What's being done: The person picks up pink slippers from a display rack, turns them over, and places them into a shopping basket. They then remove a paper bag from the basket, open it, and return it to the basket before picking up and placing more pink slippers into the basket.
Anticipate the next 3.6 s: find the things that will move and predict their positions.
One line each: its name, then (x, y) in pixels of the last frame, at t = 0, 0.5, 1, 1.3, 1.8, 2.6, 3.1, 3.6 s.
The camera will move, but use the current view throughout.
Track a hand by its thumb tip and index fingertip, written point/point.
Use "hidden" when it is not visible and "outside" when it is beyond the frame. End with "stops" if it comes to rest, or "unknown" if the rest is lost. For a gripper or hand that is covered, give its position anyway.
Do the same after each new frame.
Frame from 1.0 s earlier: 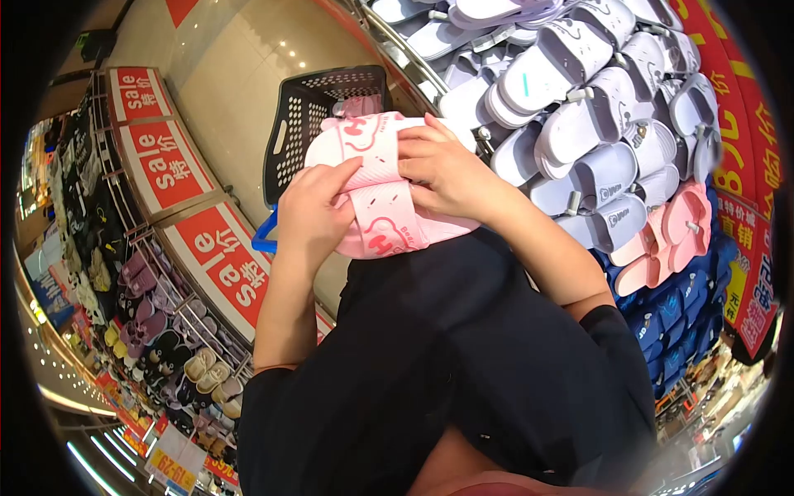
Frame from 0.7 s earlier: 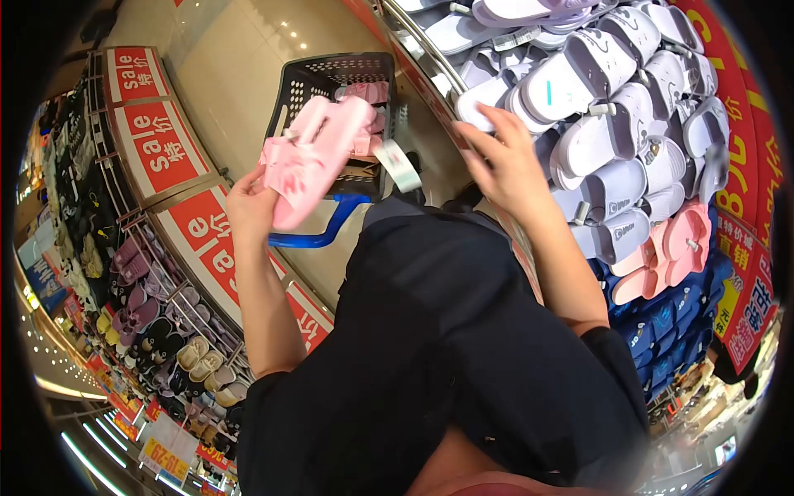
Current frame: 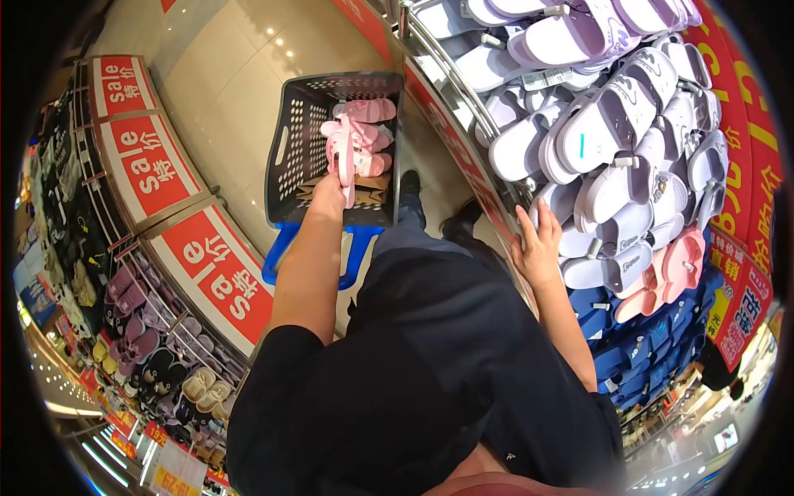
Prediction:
light pink slippers with red cartoon print: (344, 157) (354, 138) stops
salmon pink slippers with red print: (682, 262) (682, 262) (682, 262) (682, 262) (685, 259) (690, 259) (647, 263) (623, 237)
left hand: (339, 170)/(342, 166) (356, 153)/(362, 154) (403, 201)/(404, 205) (436, 220)/(433, 220) (469, 227)/(468, 220) (478, 253)/(480, 244) (620, 369)/(646, 287) (621, 307)/(635, 254)
right hand: (523, 235)/(520, 208) (523, 238)/(519, 214) (519, 250)/(524, 230) (568, 277)/(578, 262) (689, 277)/(688, 282) (698, 284)/(691, 281) (664, 327)/(660, 315) (643, 313)/(649, 296)

